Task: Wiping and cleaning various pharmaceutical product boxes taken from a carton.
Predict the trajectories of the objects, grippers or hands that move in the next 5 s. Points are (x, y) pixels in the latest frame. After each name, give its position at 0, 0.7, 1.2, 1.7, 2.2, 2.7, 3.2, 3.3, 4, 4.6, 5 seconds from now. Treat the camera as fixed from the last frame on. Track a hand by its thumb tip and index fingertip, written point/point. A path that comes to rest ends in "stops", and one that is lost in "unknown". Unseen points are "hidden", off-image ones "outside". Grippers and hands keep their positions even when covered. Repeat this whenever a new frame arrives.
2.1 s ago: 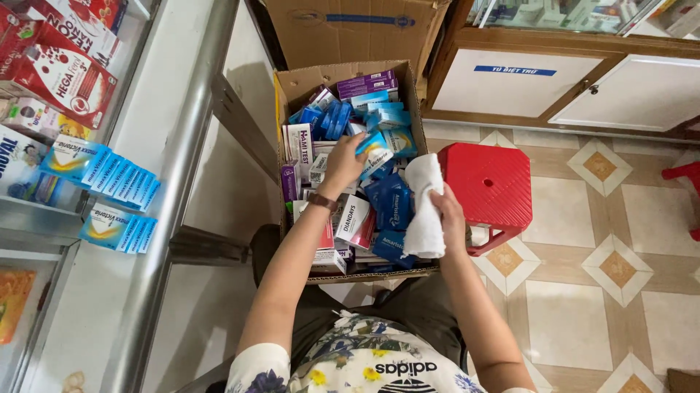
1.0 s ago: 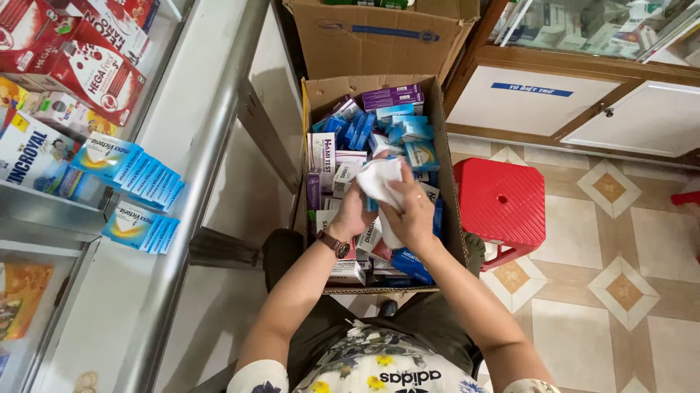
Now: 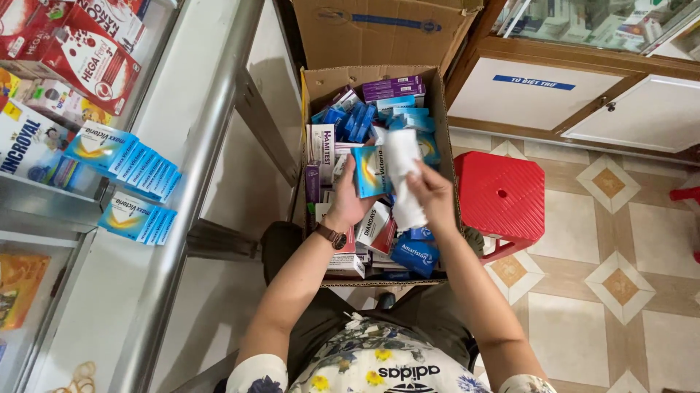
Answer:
white wiping cloth: (404, 175) (393, 171) (388, 169) (413, 158) (380, 171) (375, 188) (394, 166) (386, 166) (366, 192) (365, 196) (365, 198)
light blue Maxx Victoria box: (371, 171) (365, 171) (372, 190) (397, 180) (353, 159) (356, 166) (374, 182) (366, 183) (353, 156) (209, 200) (115, 227)
left hand: (347, 155)/(374, 141) (347, 158)/(361, 135) (355, 170)/(381, 151) (386, 195)/(386, 150) (327, 152)/(352, 137) (341, 155)/(354, 145) (361, 165)/(381, 160) (354, 163)/(374, 158) (362, 180)/(341, 128) (236, 197)/(194, 200) (139, 218)/(112, 239)
right hand: (408, 177)/(410, 160) (391, 189)/(390, 164) (396, 192)/(387, 168) (414, 171)/(404, 156) (393, 196)/(371, 180) (384, 207)/(369, 193) (389, 182)/(389, 156) (382, 188)/(381, 161) (374, 213)/(358, 194) (380, 216)/(362, 196) (381, 218)/(362, 198)

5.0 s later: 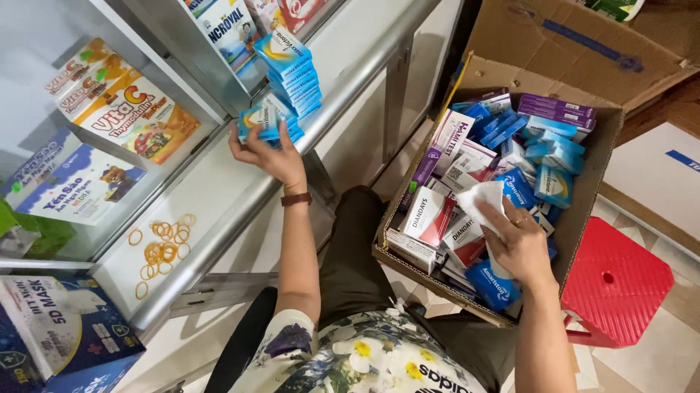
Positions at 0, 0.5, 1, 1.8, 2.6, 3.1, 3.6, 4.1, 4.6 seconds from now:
white wiping cloth: (481, 204) (482, 203) (481, 202) (483, 201) (493, 198) (604, 217) (582, 209) (582, 212) (531, 184)
light blue Maxx Victoria box: (262, 118) (272, 108) (265, 102) (267, 107) (270, 108) (284, 111) stops
light blue Maxx Victoria box: (553, 186) (553, 186) (553, 186) (553, 186) (553, 186) (553, 186) (546, 182) (538, 161) (495, 185)
left hand: (281, 121)/(257, 127) (287, 128)/(263, 107) (283, 123)/(269, 104) (298, 124)/(268, 104) (304, 131)/(264, 104) (427, 165)/(435, 154) (535, 198)/(546, 186) (524, 173)/(528, 163) (488, 160)/(505, 169)
right hand: (484, 230)/(481, 202) (484, 227)/(482, 201) (484, 229)/(482, 200) (485, 228)/(484, 200) (492, 222)/(494, 195) (637, 219)/(638, 206) (602, 208)/(613, 195) (597, 214)/(612, 200) (509, 202)/(530, 180)

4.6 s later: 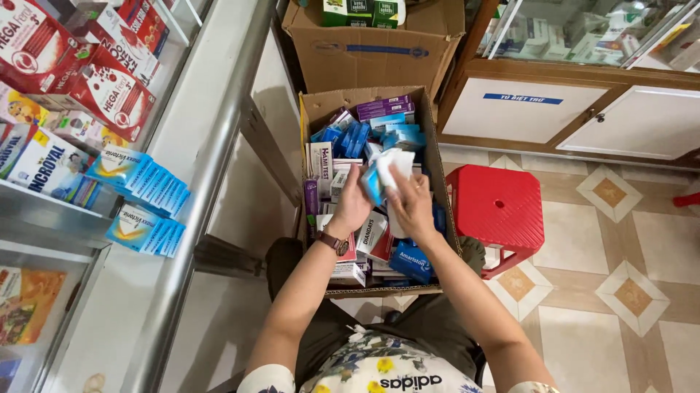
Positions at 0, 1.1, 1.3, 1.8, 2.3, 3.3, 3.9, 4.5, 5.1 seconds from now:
white wiping cloth: (395, 169) (379, 194) (377, 197) (412, 189) (418, 179) (380, 193) (380, 185) (370, 202) (375, 201)
light blue Maxx Victoria box: (373, 183) (376, 167) (375, 175) (383, 185) (381, 191) (365, 180) (367, 203) (350, 176) (222, 216)
left hand: (356, 167)/(375, 166) (356, 175)/(373, 158) (350, 174)/(376, 162) (388, 215)/(377, 159) (380, 202)/(381, 157) (358, 177)/(360, 154) (354, 177)/(379, 173) (361, 200)/(339, 143) (250, 221)/(185, 226)
right hand: (389, 192)/(392, 167) (387, 214)/(373, 201) (391, 216)/(368, 203) (411, 203)/(408, 187) (414, 190)/(412, 171) (386, 216)/(378, 196) (380, 207)/(372, 182) (375, 225)/(363, 204) (382, 219)/(369, 199)

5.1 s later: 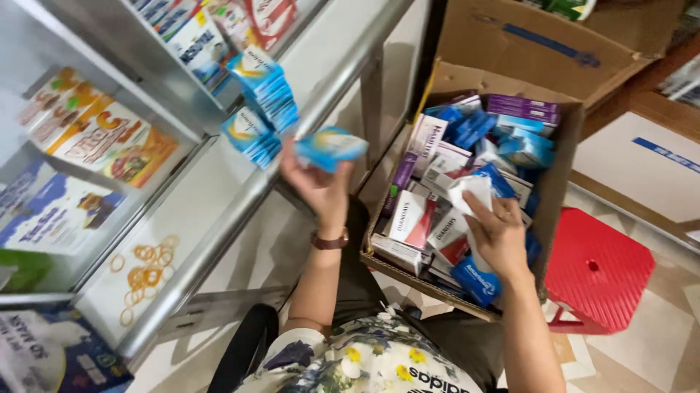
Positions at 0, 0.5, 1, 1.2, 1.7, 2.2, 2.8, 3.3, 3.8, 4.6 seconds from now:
white wiping cloth: (470, 199) (471, 199) (470, 200) (470, 199) (467, 199) (466, 199) (524, 186) (554, 206) (542, 209) (524, 196)
light blue Maxx Victoria box: (330, 147) (240, 131) (245, 124) stops
light blue Maxx Victoria box: (527, 151) (527, 151) (527, 151) (527, 151) (527, 151) (527, 151) (527, 151) (527, 151) (525, 157) (503, 169)
left hand: (348, 163)/(290, 142) (263, 131)/(218, 140) (260, 140)/(225, 131) (255, 134)/(225, 119) (280, 130)/(238, 114) (271, 126)/(237, 117) (291, 141)/(256, 129) (481, 182)/(496, 167) (515, 157)/(521, 147) (495, 187)/(489, 162)
right hand: (467, 219)/(466, 194) (467, 219)/(466, 196) (466, 219)/(466, 196) (466, 219)/(466, 196) (464, 218)/(463, 196) (463, 219)/(462, 196) (510, 201)/(526, 181) (576, 202)/(570, 194) (552, 201)/(560, 189) (521, 197)/(536, 177)

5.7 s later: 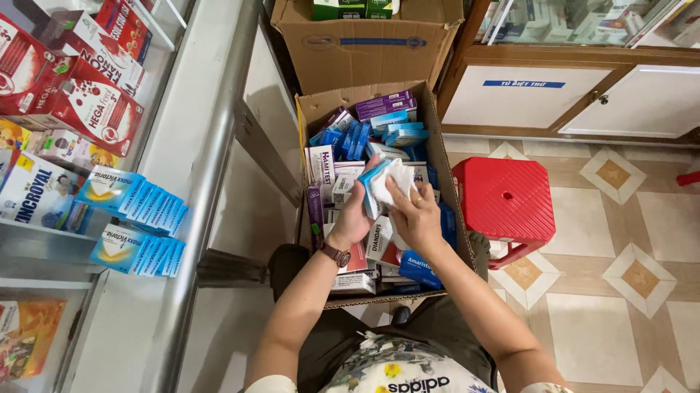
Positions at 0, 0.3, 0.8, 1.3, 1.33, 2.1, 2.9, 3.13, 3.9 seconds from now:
white wiping cloth: (394, 182) (409, 182) (394, 189) (399, 182) (391, 184) (404, 195) (361, 209) (361, 215) (396, 201)
light blue Maxx Victoria box: (373, 186) (375, 183) (375, 188) (370, 188) (366, 176) (369, 194) (349, 182) (348, 192) (378, 198)
left hand: (353, 181)/(378, 156) (369, 195)/(364, 152) (388, 211)/(382, 166) (359, 178)/(360, 151) (357, 177)/(360, 152) (360, 184)/(372, 178) (331, 174)/(364, 167) (328, 174)/(372, 166) (378, 221)/(376, 170)
right hand: (391, 205)/(388, 179) (404, 194)/(406, 170) (399, 205)/(385, 194) (407, 198)/(394, 182) (403, 201)/(385, 185) (405, 199)/(404, 172) (378, 230)/(357, 223) (380, 234)/(362, 227) (391, 214)/(381, 190)

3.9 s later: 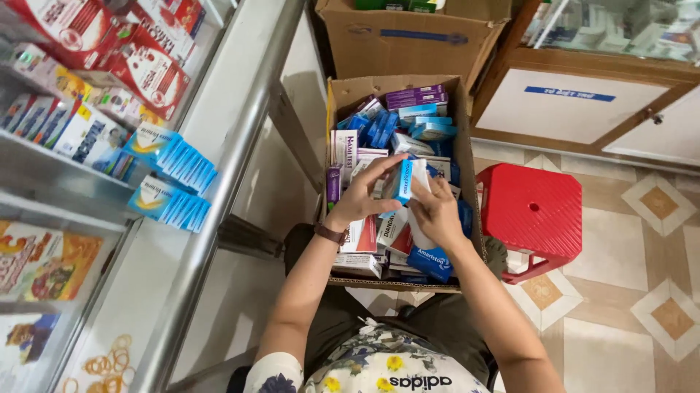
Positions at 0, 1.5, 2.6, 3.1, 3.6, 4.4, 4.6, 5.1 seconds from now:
white wiping cloth: (419, 191) (425, 178) (479, 176) (469, 176) (411, 163) (448, 183) (430, 182) (447, 178)
light blue Maxx Victoria box: (401, 182) (135, 186) (152, 190) stops
light blue Maxx Victoria box: (433, 131) (433, 131) (437, 133) (435, 141) (396, 180) (417, 174) (410, 179) (407, 188)
left hand: (399, 206)/(404, 156) (179, 192)/(196, 158) (432, 135)/(433, 131) (418, 155)/(410, 148) (392, 160)/(412, 151) (407, 187)/(416, 152) (411, 199)/(416, 159) (404, 187)/(408, 162)
right hand: (412, 203)/(405, 177) (423, 196)/(421, 170) (487, 175)/(500, 156) (480, 172)/(489, 155) (408, 188)/(407, 161) (446, 178)/(452, 158) (432, 198)/(427, 182) (445, 177)/(450, 155)

